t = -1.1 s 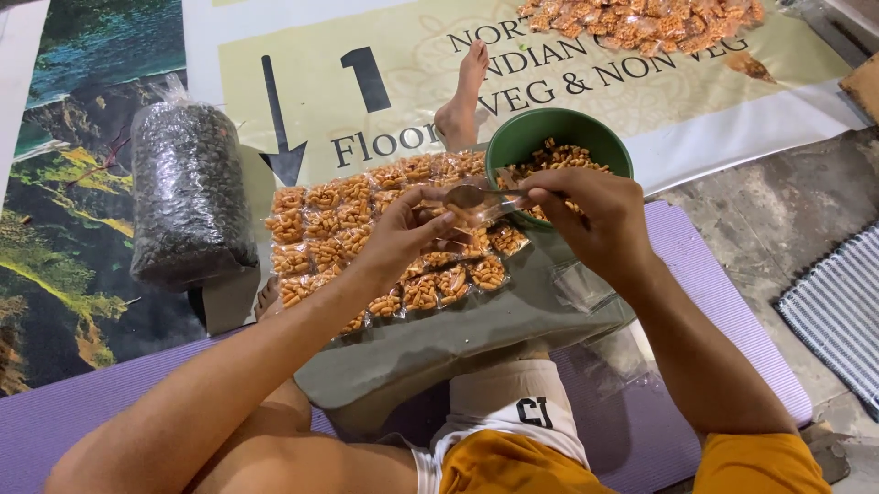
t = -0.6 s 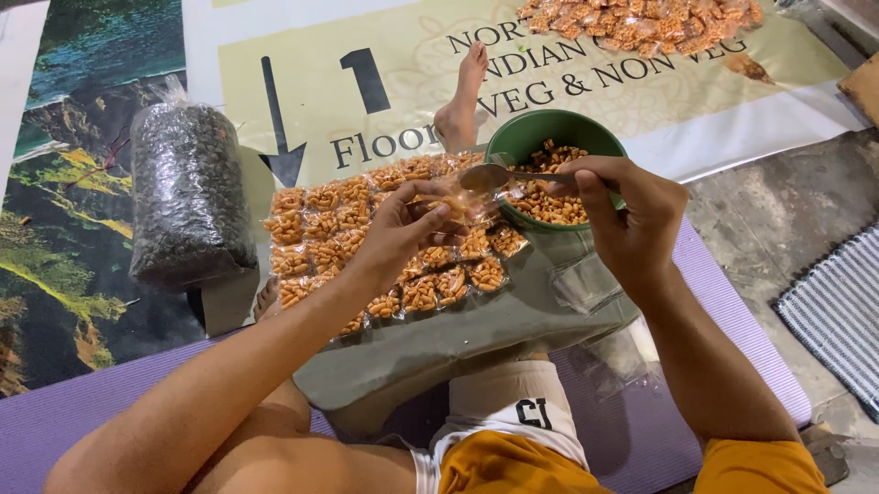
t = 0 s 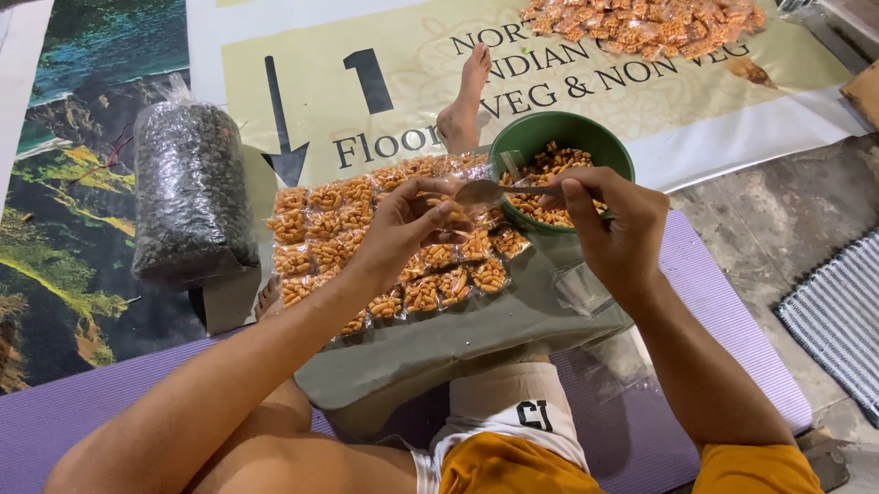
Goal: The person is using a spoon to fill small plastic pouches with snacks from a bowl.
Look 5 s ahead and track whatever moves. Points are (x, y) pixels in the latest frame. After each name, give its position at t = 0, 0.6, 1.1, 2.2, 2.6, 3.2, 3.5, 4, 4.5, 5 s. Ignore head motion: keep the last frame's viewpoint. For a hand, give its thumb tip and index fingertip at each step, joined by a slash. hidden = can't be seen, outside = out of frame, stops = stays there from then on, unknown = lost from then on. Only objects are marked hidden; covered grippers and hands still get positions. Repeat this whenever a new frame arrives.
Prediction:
metal spoon: (516, 189) (532, 179) (578, 172) (561, 177) (592, 162) (559, 170) (509, 185) (530, 175) (562, 168) (629, 179)
left hand: (449, 205)/(453, 190) (449, 206)/(450, 194) (436, 197)/(438, 186) (433, 197)/(433, 185) (445, 210)/(435, 179) (460, 216)/(453, 181) (462, 218)/(457, 184) (462, 212)/(459, 184) (447, 207)/(447, 182) (442, 204)/(443, 185)
right hand: (570, 178)/(550, 180) (613, 158)/(592, 176) (602, 153)/(593, 163) (599, 150)/(586, 161) (652, 133)/(633, 149) (610, 133)/(593, 150) (543, 170)/(532, 175) (594, 154)/(578, 166) (642, 148)/(624, 154) (653, 167)/(643, 182)

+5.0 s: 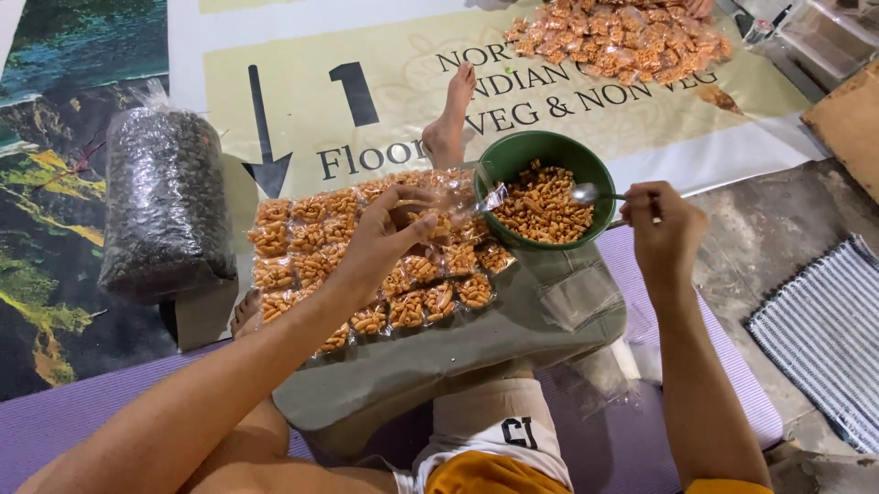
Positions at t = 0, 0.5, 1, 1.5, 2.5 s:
metal spoon: (613, 196) (586, 198) (603, 199) (590, 196) (596, 182)
right hand: (635, 185)/(626, 199) (598, 193)/(594, 203) (610, 189)/(613, 203) (604, 176)/(603, 193) (607, 169)/(609, 180)

